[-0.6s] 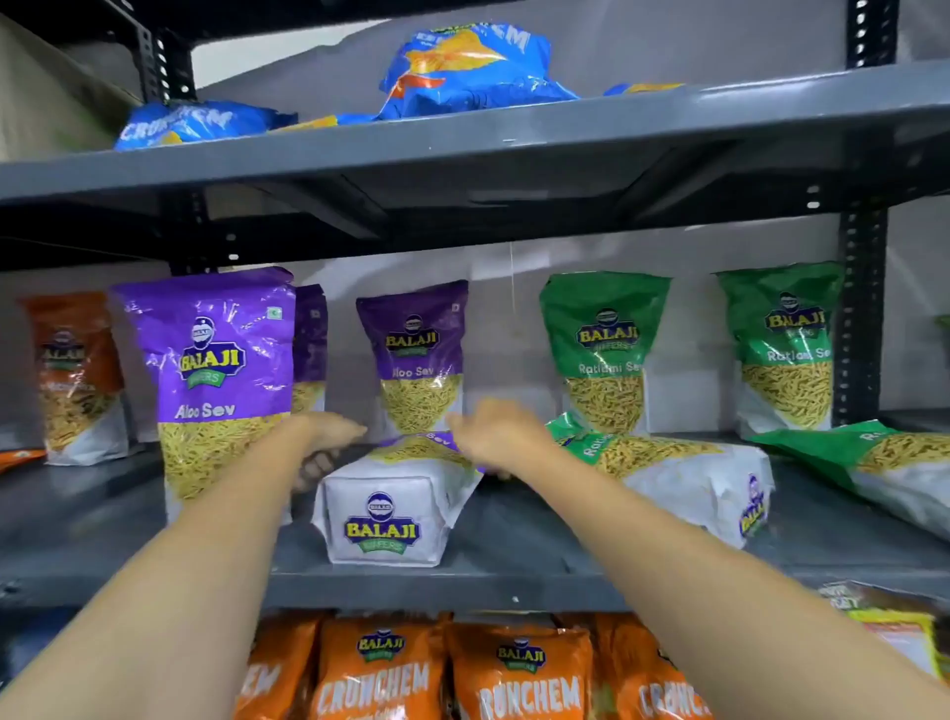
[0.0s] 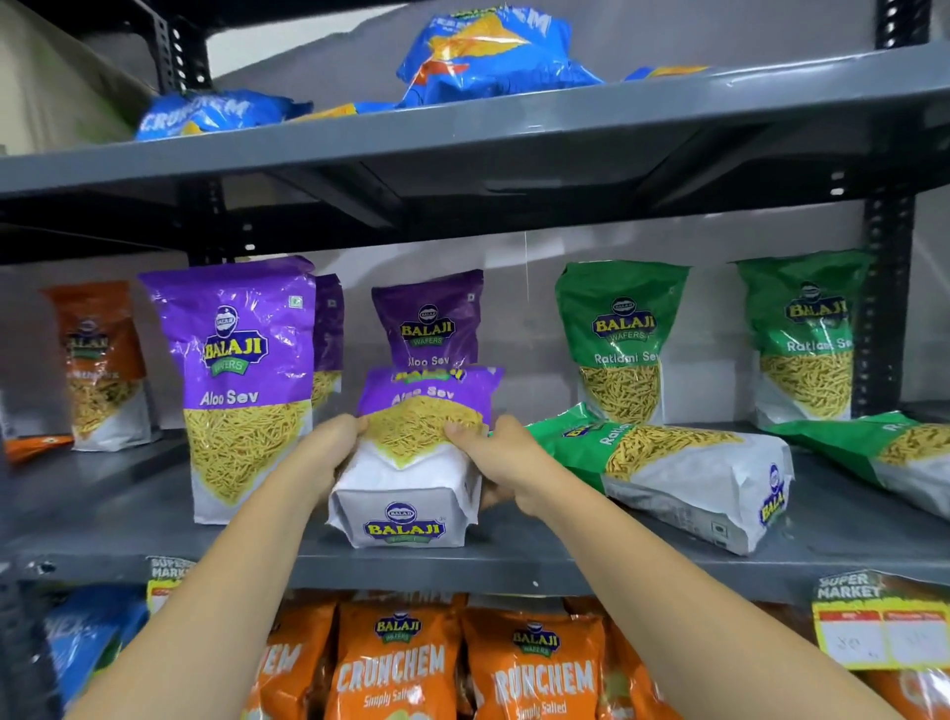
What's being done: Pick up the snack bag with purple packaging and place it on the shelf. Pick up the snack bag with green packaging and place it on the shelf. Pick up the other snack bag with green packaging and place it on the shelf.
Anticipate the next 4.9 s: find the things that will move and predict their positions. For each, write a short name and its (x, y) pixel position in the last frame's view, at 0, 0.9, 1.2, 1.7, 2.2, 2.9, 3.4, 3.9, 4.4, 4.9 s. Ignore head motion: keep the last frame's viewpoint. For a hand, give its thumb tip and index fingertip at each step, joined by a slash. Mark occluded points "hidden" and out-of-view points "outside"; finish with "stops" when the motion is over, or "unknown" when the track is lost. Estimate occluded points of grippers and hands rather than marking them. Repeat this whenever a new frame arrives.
purple Balaji Aloo Sev bag: (416, 448) (413, 373) (416, 394) (407, 393) stops
green Balaji Ratlami Sev bag: (671, 471) (671, 471) (671, 471) (671, 471) (666, 463) (670, 385) (707, 368) (634, 381) (645, 376) (655, 377)
left hand: (371, 427)/(380, 438) (351, 385)/(354, 374) (362, 407)/(380, 402) (533, 408)/(531, 448) (626, 448)/(585, 482) (603, 375)/(606, 386) (632, 380)/(636, 369) (576, 387)/(574, 388) (569, 384)/(527, 363) (932, 414)/(863, 461)
right hand: (443, 423)/(462, 439) (449, 420)/(466, 389) (455, 441)/(468, 406) (596, 314)/(595, 345) (647, 420)/(678, 437) (700, 367)/(708, 383) (750, 375)/(761, 377) (673, 390)/(682, 391) (695, 392)/(721, 354) outside

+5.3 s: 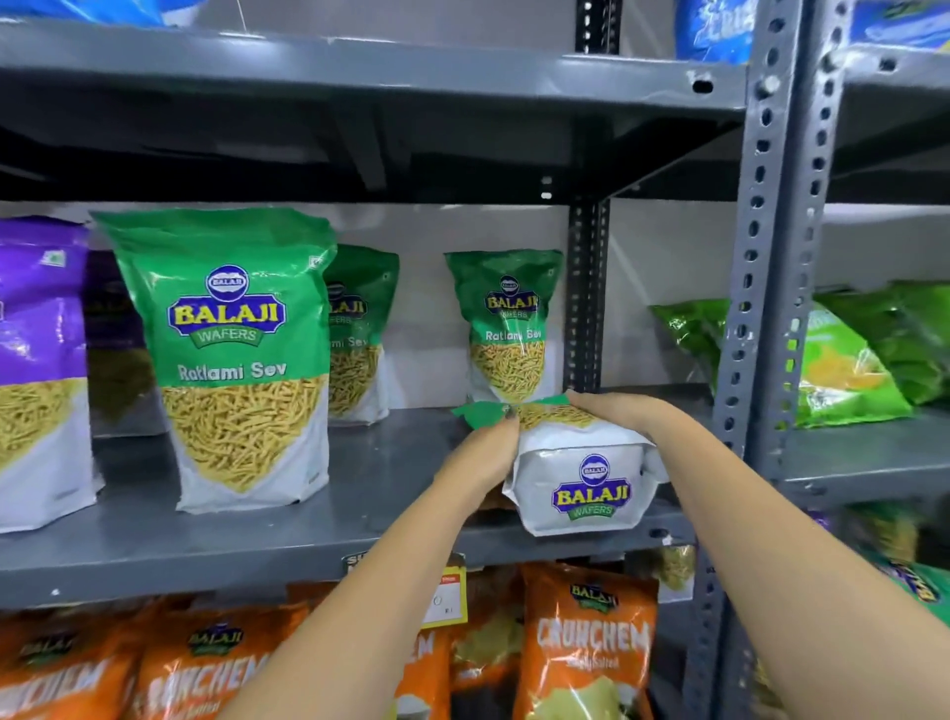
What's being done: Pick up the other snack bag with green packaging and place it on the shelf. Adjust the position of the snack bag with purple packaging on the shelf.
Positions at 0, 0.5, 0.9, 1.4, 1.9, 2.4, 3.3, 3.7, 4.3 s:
green Balaji Ratlami Sev bag: (235, 361) (235, 361) (235, 361) (235, 361) (235, 361) (235, 361) (243, 363) (260, 363) (262, 362)
green Balaji Ratlami Sev bag: (572, 457) (537, 358) (536, 350) (489, 357) (489, 358) (526, 357) (557, 358) stops
left hand: (521, 404)/(518, 445) (471, 372)/(445, 340) (453, 400)/(415, 349) (427, 389)/(387, 340) (462, 401)/(412, 364) (529, 477)/(458, 396) (180, 438)/(180, 416) (207, 443)/(209, 402) (31, 441)/(36, 390)
right hand: (560, 392)/(573, 420) (600, 326)/(581, 335) (622, 344)/(600, 327) (546, 358)/(532, 348) (511, 398)/(537, 345) (539, 483)/(559, 387) (249, 484)/(314, 398) (259, 490)/(320, 411) (261, 420)/(299, 369)

